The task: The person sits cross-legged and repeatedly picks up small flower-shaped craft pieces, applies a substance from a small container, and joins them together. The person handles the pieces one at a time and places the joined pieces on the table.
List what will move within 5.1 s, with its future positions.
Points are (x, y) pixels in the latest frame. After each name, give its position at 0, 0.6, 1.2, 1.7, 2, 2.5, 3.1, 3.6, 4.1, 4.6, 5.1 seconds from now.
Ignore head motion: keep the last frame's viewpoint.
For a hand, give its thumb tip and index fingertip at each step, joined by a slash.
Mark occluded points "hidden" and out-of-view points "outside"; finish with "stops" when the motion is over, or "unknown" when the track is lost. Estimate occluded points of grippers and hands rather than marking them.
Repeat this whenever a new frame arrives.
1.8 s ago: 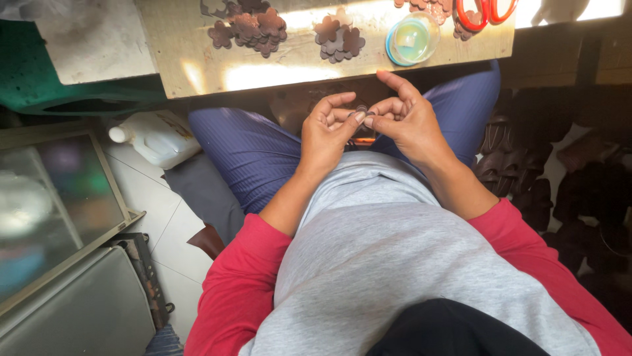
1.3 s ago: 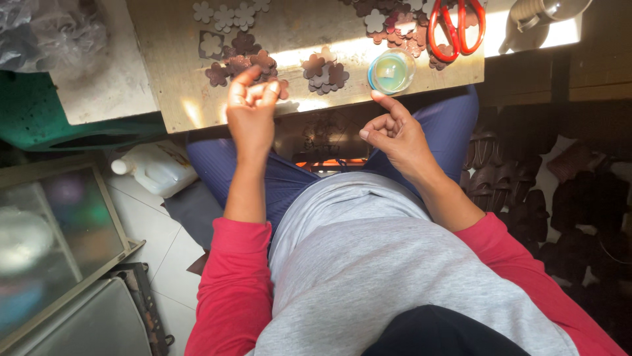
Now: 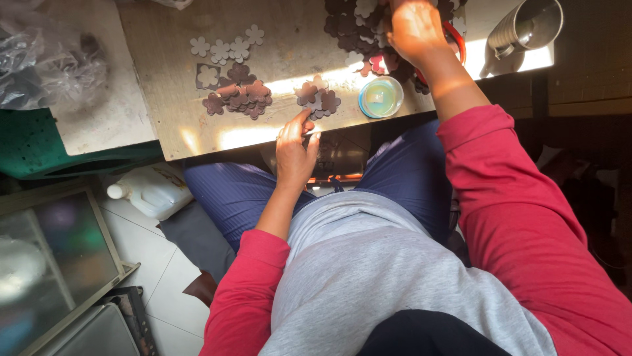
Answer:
brown flower cutout with white back: hidden hidden hidden hidden (363, 116) (355, 153) (344, 144) (334, 137) (339, 136) (312, 132) (311, 150)
left hand: (315, 137)/(309, 110) (312, 136)/(306, 111) (312, 137)/(307, 112) (314, 136)/(306, 110) (336, 140)/(321, 113) (352, 160)/(351, 140) (346, 153)/(350, 139) (330, 137)/(329, 132) (335, 134)/(334, 119) (314, 135)/(314, 125) (313, 152)/(313, 143)

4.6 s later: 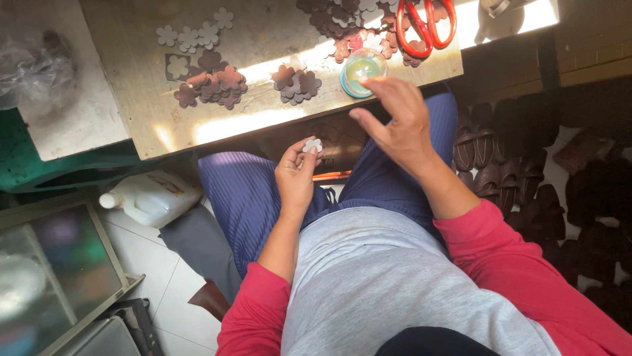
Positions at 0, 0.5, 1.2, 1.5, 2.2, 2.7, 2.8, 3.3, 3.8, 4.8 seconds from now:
brown flower cutout with white back: (312, 146) (313, 163) (319, 152) (339, 136) (355, 147) (356, 150) (356, 149) (351, 150) (353, 143) (359, 139)
left hand: (315, 150)/(314, 140) (316, 166)/(315, 156) (319, 157)/(311, 140) (329, 142)/(320, 116) (344, 153)/(333, 122) (345, 153)/(334, 123) (343, 153)/(333, 123) (338, 151)/(329, 124) (343, 146)/(334, 121) (350, 144)/(340, 116)
right hand: (354, 117)/(364, 84) (353, 112)/(366, 82) (364, 127)/(386, 110) (377, 153)/(370, 140) (369, 157)/(359, 143) (371, 163)/(361, 146) (372, 166)/(361, 151) (423, 150)/(426, 111) (395, 158)/(388, 133) (389, 149)/(372, 133)

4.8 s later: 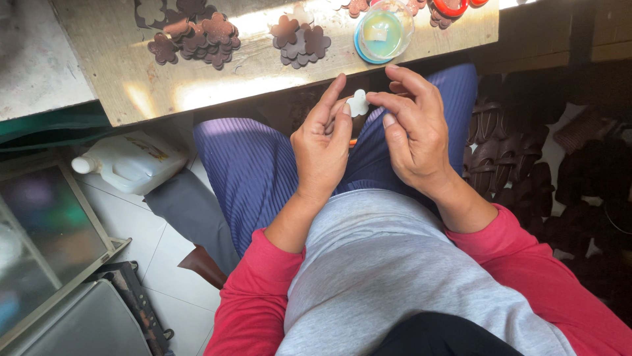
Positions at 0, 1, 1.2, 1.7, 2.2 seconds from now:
left hand: (348, 108)/(338, 76) (341, 106)/(335, 79) (347, 110)/(343, 82) (321, 72)/(315, 56) (316, 43)/(308, 31)
right hand: (391, 116)/(374, 96) (407, 113)/(422, 77) (379, 111)/(393, 75) (373, 109)/(392, 69) (376, 103)/(401, 53)

